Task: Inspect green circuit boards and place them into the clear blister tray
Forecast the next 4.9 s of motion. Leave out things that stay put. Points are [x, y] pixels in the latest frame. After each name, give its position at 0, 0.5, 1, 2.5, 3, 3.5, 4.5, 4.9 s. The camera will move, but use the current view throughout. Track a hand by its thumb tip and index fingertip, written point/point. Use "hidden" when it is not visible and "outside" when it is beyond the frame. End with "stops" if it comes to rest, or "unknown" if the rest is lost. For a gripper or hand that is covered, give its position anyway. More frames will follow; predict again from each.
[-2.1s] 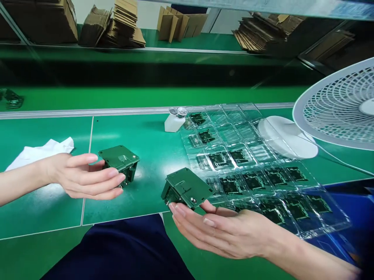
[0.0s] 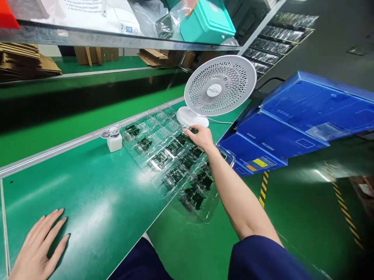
green circuit board assembly: outside outside outside outside outside [21, 232] [54, 232] [61, 228]
green circuit board assembly: hidden hidden hidden outside [1, 232] [65, 222] [88, 199] [89, 200]
left hand: [66, 236]/[69, 216] [63, 220]/[67, 206] outside outside [25, 236]/[15, 231] [58, 250]/[47, 228] [50, 227]/[56, 220] [56, 222]/[60, 214]

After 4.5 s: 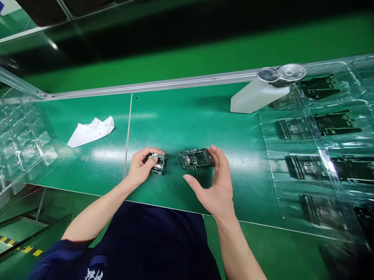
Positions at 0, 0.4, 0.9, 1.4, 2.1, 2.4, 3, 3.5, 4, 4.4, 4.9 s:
green circuit board assembly: [157, 163] [163, 164] [166, 166] [163, 175] [162, 177] [166, 177] [170, 182] [160, 181] [161, 183] [160, 190] [157, 163]
green circuit board assembly: [195, 159] [197, 161] [188, 165] [189, 189] [190, 191] [192, 185] [193, 188] [187, 190] [187, 192] [186, 202] [305, 254]
left hand: [157, 157]/[162, 156] [161, 157]/[165, 152] [161, 175]/[162, 151] [158, 189]/[162, 156] [157, 190]/[162, 155] [161, 193]/[166, 157] [165, 200]/[172, 164] [157, 197]/[157, 161] [160, 204]/[158, 165] [161, 205]/[161, 170] [140, 182]/[156, 207]
right hand: [186, 171]/[213, 145] [190, 165]/[201, 146] [186, 173]/[196, 154] [180, 188]/[188, 169] [181, 197]/[196, 172] [182, 193]/[207, 169] [183, 200]/[206, 167] [183, 201]/[216, 174] [185, 201]/[208, 173] [180, 209]/[197, 178] outside

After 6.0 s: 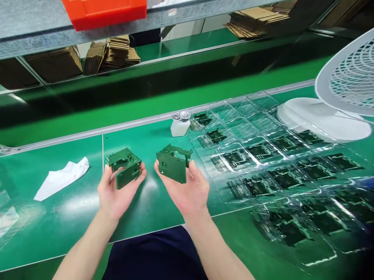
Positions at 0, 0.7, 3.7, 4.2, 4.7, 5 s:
green circuit board assembly: [124, 167] [147, 191] hidden [237, 132] stops
green circuit board assembly: [174, 163] [162, 197] hidden [263, 125] stops
left hand: [108, 159]/[123, 158] [140, 197]/[142, 172] unknown
right hand: [188, 160]/[173, 154] [155, 198]/[155, 175] [107, 156]/[105, 153] [105, 160]/[104, 160] [136, 160]/[133, 155] [146, 205]/[156, 172]

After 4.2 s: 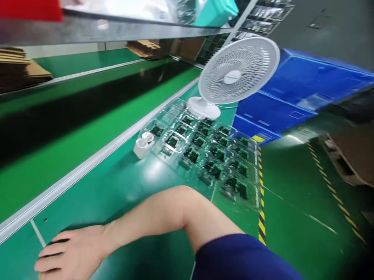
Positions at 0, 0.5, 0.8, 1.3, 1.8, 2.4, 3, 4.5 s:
green circuit board assembly: hidden hidden outside [145, 277] outside outside outside outside
right hand: [53, 279]/[46, 274] [113, 229]/[103, 222] outside/[150, 229] outside/[136, 255] outside/[136, 260] outside/[138, 253] outside outside/[165, 271]

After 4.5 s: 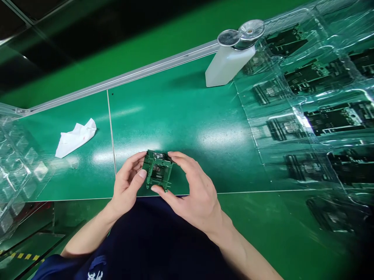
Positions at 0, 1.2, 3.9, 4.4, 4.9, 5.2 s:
green circuit board assembly: [363, 61] [363, 61] hidden outside outside outside
green circuit board assembly: [158, 170] [161, 182] hidden hidden hidden hidden
clear plastic blister tray: [318, 121] [318, 121] [318, 121] outside outside outside
left hand: [144, 169]/[146, 153] [156, 197]/[163, 163] [146, 140]/[149, 128] [162, 145]/[167, 135] [328, 101]/[312, 81] outside
right hand: [154, 182]/[168, 158] [176, 179]/[166, 171] unknown

